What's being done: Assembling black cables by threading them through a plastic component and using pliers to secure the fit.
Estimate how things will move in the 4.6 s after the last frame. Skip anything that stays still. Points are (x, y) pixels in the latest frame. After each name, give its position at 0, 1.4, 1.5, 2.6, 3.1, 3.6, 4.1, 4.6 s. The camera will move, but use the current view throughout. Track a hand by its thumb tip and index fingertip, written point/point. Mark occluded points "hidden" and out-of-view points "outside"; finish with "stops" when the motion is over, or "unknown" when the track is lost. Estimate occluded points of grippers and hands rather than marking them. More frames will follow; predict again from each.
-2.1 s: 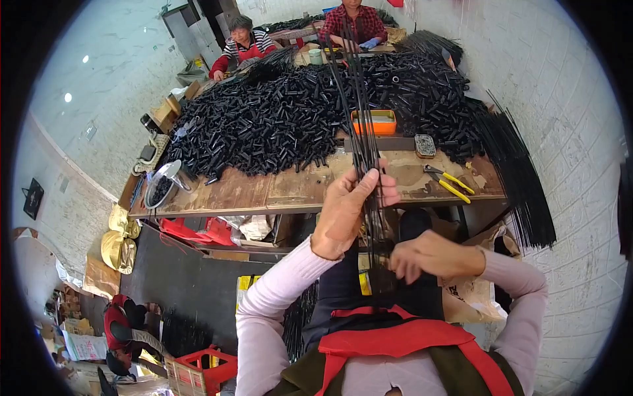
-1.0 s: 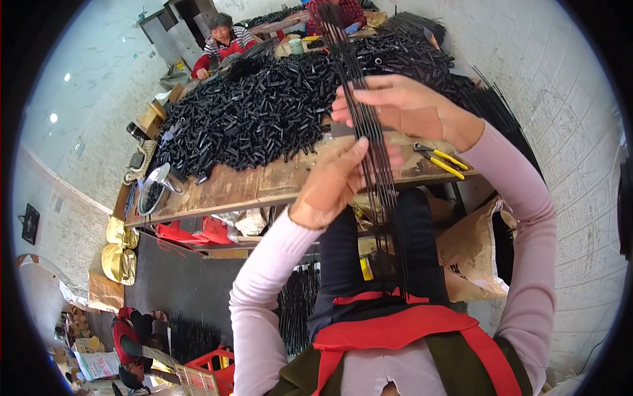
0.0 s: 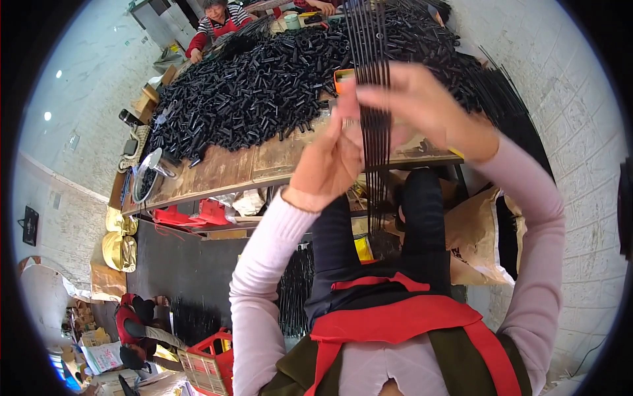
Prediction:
bundle of thin black ribs: (375, 124) (369, 110) (365, 108) (415, 104) (365, 132) (361, 135) stops
thin silver wire: hidden hidden hidden hidden (381, 100) (370, 103) stops
left hand: (342, 120)/(380, 122) (374, 138)/(378, 118) (374, 137)/(377, 116) (401, 100)/(397, 92) (370, 112)/(373, 102) stops
right hand: (363, 93)/(346, 87) (377, 106)/(378, 107) (372, 97)/(373, 98) (422, 84)/(410, 77) (411, 117)/(381, 99) (405, 117)/(378, 99) (401, 118)/(382, 99) (391, 114)/(376, 100)

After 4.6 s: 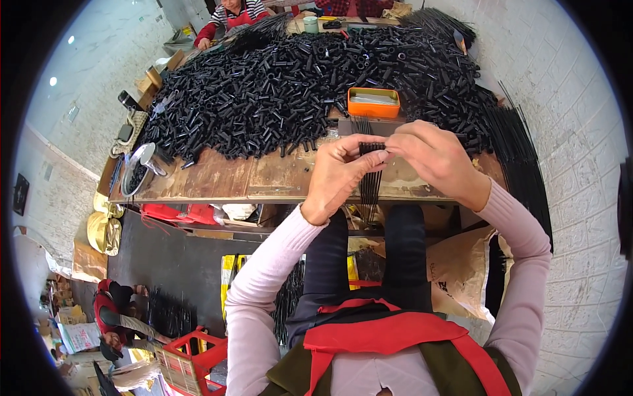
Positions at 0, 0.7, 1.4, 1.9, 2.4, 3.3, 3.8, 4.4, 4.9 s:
bundle of thin black ribs: (371, 176) (369, 176) (368, 179) (369, 180) (369, 178) (376, 165) (415, 181) (411, 176) (408, 168)
thin silver wire: (384, 145) (394, 144) (390, 148) (384, 151) (380, 146) (393, 158) hidden hidden hidden
left hand: (383, 154)/(387, 142) (379, 156)/(385, 141) (376, 158)/(383, 142) (373, 165)/(381, 146) (373, 156)/(382, 141) (378, 207)/(382, 179) (393, 204)/(403, 176) (396, 201)/(405, 174) (391, 201)/(399, 173)
right hand: (406, 156)/(394, 140) (421, 154)/(410, 141) (423, 158)/(410, 143) (405, 160)/(398, 146) (418, 156)/(405, 143) (406, 126)/(403, 133) (403, 92)/(401, 90) (404, 101)/(398, 97) (405, 103)/(402, 100)

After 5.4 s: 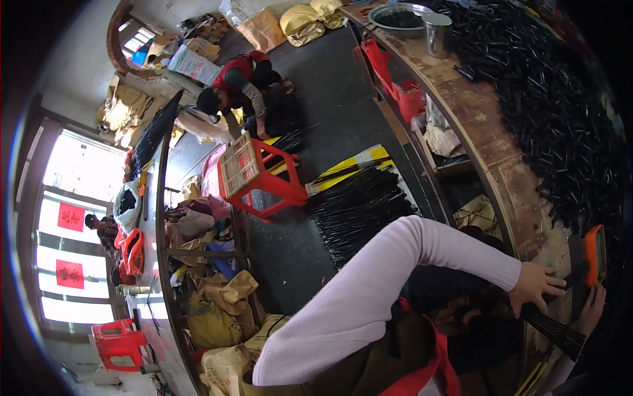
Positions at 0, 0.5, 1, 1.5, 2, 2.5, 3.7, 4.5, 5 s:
bundle of thin black ribs: (544, 325) (545, 290) (546, 295) (545, 295) (547, 292) (548, 293) (520, 302) stops
thin silver wire: hidden hidden (523, 328) (524, 326) (531, 315) (533, 329) (452, 337) (459, 337) (464, 337)
left hand: (517, 319)/(542, 319) (513, 310)/(546, 310) (513, 314)/(547, 315) (513, 314)/(546, 315) (514, 314)/(546, 315) (515, 315)/(547, 317) (515, 290)/(541, 309) unknown
right hand: (595, 292)/(597, 284) (585, 288)/(589, 274) (580, 288)/(584, 277) (581, 286)/(585, 277) (585, 290)/(587, 288) (584, 292)/(586, 287) (582, 284)/(584, 269) (583, 278)/(585, 266) (584, 281)/(586, 275)

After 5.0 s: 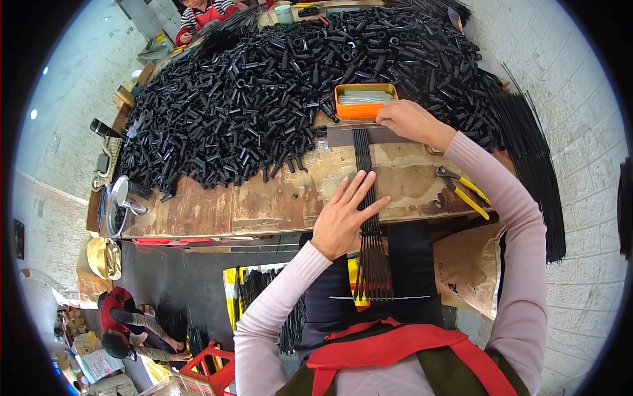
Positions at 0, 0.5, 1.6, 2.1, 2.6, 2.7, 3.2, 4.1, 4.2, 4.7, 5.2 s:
bundle of thin black ribs: (370, 220) (371, 201) (467, 228) (379, 224) (381, 245) (380, 239) (371, 239) (374, 240) (376, 240) (377, 288) (375, 339)
thin silver wire: (379, 298) (362, 246) hidden hidden hidden hidden (351, 242) hidden hidden hidden (360, 277)
thin silver wire: (360, 126) hidden hidden hidden hidden hidden (354, 235) hidden hidden hidden (369, 267)
long black plastic sleeve: hidden hidden hidden hidden hidden hidden hidden hidden hidden (413, 347) (306, 273)
left hand: (357, 219)/(391, 196) (373, 166)/(380, 151) (384, 242)/(408, 209) (375, 294)/(381, 278) (338, 270)/(344, 265) (334, 205)/(337, 207) (399, 83)/(401, 78) (309, 126)/(308, 119) (313, 117)/(310, 109) (455, 336)/(453, 304) (318, 255)/(318, 259)
right hand: (384, 123)/(379, 119) (375, 248)/(362, 235) (443, 149)/(435, 158) (380, 254)/(370, 256) (376, 250)/(371, 244) (375, 245)/(372, 241) (368, 253)/(365, 251) (368, 245)/(366, 244) (369, 244)/(366, 243) (366, 288)/(357, 283) (359, 306)/(355, 305)

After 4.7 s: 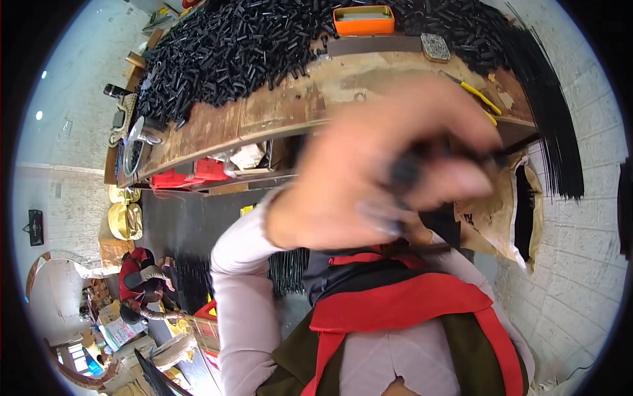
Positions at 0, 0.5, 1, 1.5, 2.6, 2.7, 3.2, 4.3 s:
bundle of thin black ribs: (384, 187) (382, 244) (387, 248) (389, 252) (390, 262) stops
thin silver wire: hidden (365, 171) (371, 170) (376, 172) stops
long black plastic sleeve: (404, 173) (310, 168) (321, 166) (333, 163) (317, 178) (319, 178) (319, 176) (321, 183)
short black plastic cap: hidden hidden hidden (360, 158) (347, 162) stops
left hand: (452, 152)/(441, 114) (322, 148)/(322, 153) (369, 146)/(387, 145) (354, 155)/(363, 155) (341, 167)/(346, 152) (342, 167)/(343, 151) (343, 168)/(348, 160) (348, 180)/(345, 165)
right hand: (372, 185)/(364, 182) (364, 204)/(361, 204) (363, 206)/(360, 206) (369, 206)/(366, 205) (371, 206)/(367, 203) (371, 205)/(367, 202) (369, 206)/(366, 202) (365, 203)/(364, 197)

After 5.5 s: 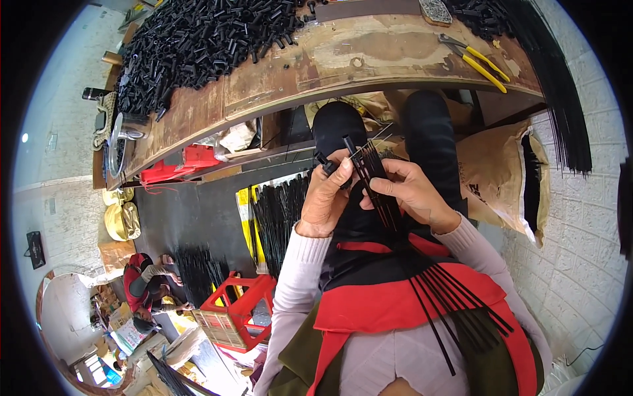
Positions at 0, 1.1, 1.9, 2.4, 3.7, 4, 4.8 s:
long black plastic sleeve: (325, 163) (323, 170) (335, 127) (337, 122) (337, 130) stops
left hand: (344, 160)/(359, 153) (350, 167)/(361, 162) (359, 134)/(381, 125) (351, 136)/(341, 118) (349, 163)/(333, 153) (337, 160)/(326, 160) (347, 165)/(318, 119)

